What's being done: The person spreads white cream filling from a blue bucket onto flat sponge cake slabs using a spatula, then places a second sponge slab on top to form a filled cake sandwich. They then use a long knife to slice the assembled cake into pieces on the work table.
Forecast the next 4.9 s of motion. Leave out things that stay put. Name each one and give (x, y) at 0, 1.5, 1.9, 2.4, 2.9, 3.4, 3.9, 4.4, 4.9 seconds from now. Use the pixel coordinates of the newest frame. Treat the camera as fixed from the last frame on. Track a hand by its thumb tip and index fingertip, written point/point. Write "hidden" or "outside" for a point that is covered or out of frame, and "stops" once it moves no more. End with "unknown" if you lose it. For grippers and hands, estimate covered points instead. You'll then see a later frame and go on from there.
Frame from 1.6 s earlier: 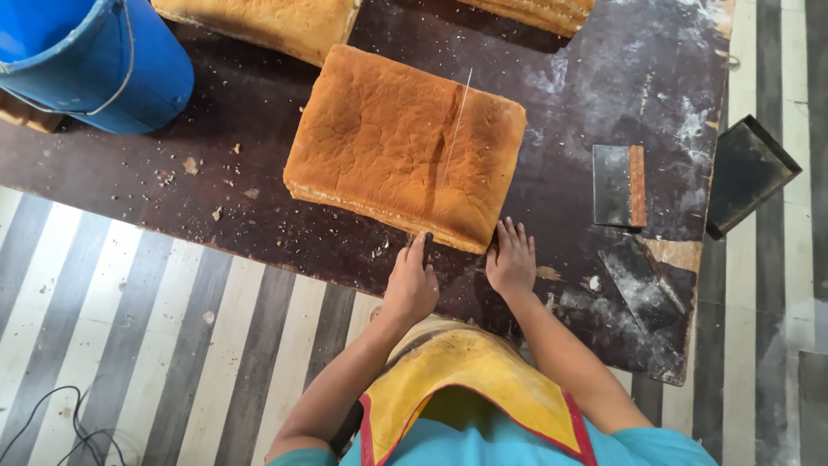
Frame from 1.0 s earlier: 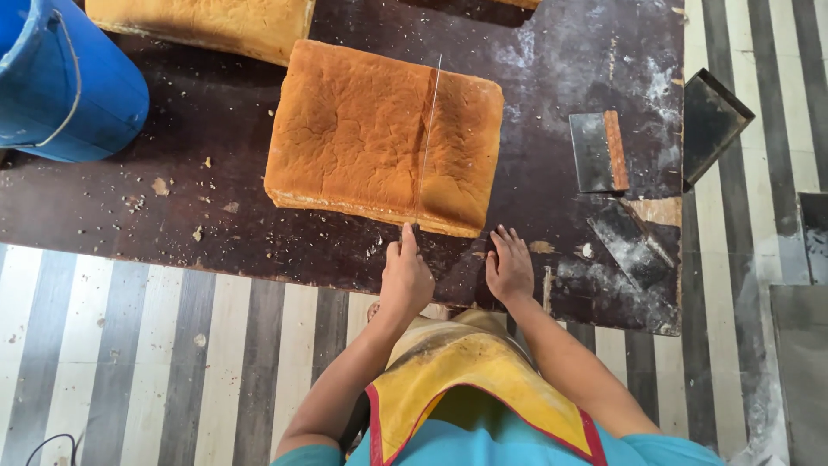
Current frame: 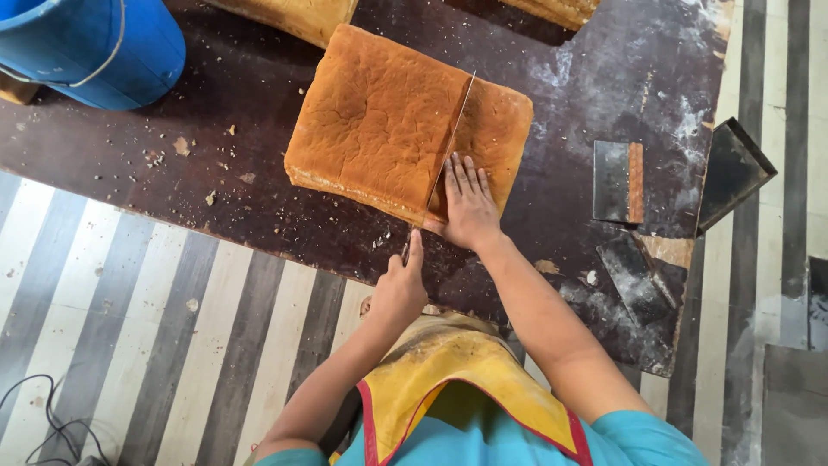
long knife: (446, 155) (450, 143) (444, 169) (440, 179) (436, 193) (427, 203) (416, 209) (418, 218) (395, 285)
left hand: (414, 283)/(415, 230) (431, 237)/(425, 195) (425, 250)/(425, 209) (430, 239)/(425, 194) (432, 231)/(424, 191) (427, 232)/(421, 206) (422, 237)/(414, 206) (417, 255)/(413, 219) (357, 411)/(365, 373)
right hand: (426, 225)/(452, 158) (430, 214)/(437, 164) (431, 221)/(439, 165) (433, 222)/(439, 164) (434, 208)/(437, 165) (436, 217)/(437, 172) (426, 216)/(435, 169) (432, 232)/(436, 173) (436, 227)/(443, 170)

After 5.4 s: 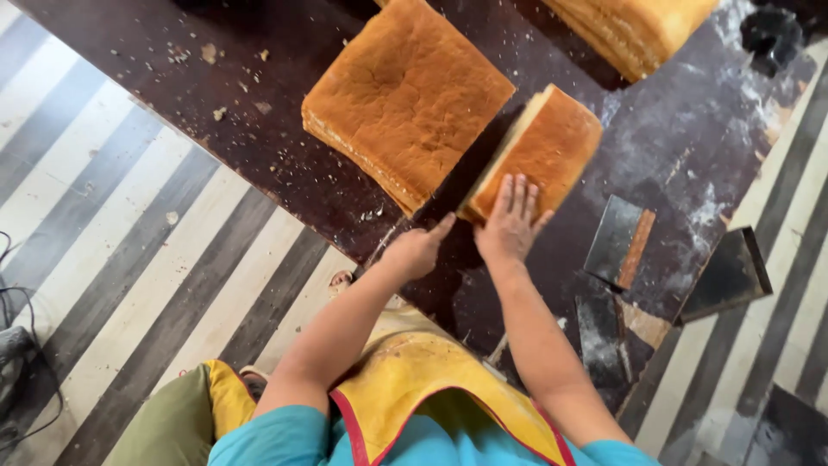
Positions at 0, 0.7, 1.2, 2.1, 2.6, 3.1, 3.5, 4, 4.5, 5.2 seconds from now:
long knife: (463, 207) (431, 107) (407, 113) (421, 113) (424, 102) (421, 116) (411, 132) (406, 125) (397, 133) (382, 145)
narrow layered sponge cake piece: (537, 158) (551, 194) stops
left hand: (429, 249)/(453, 214) (359, 228)/(373, 174) (336, 236)/(350, 182) (368, 221)/(376, 168) (375, 209)/(379, 157) (364, 215)/(374, 161) (361, 223)/(375, 170) (361, 210)/(369, 157) (355, 206)/(365, 161) (356, 202)/(360, 161)
right hand: (474, 227)/(510, 173) (437, 258)/(450, 246) (429, 256)/(437, 249) (386, 188)/(427, 140) (389, 182)/(423, 134) (383, 188)/(423, 137) (382, 192)/(423, 141) (401, 185)/(412, 139) (398, 187)/(411, 139) (377, 175)/(407, 137)

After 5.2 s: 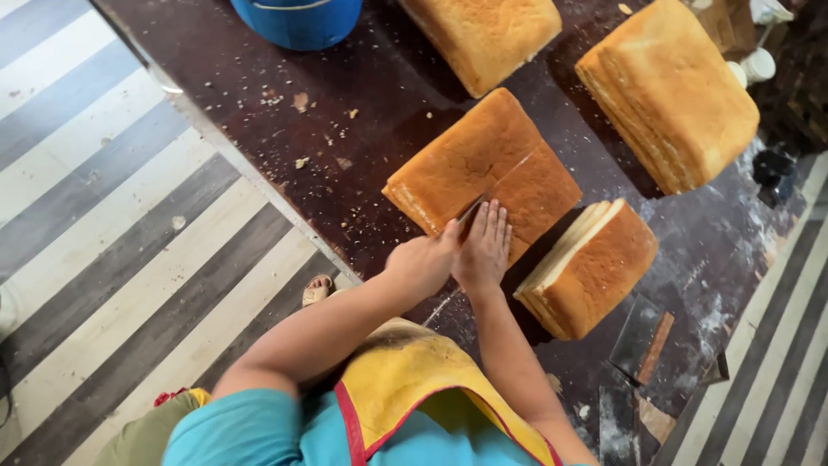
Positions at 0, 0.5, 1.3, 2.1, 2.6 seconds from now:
long knife: (474, 208) (458, 219) (448, 230) (449, 233) (434, 252)
left hand: (439, 257)/(447, 218) (432, 259)/(440, 223) (412, 275)/(430, 238) (422, 274)/(440, 234) (400, 297)/(422, 257)
right hand: (450, 230)/(489, 202) (442, 234)/(484, 203) (445, 243)/(496, 200) (456, 256)/(484, 201) (446, 262)/(478, 203)

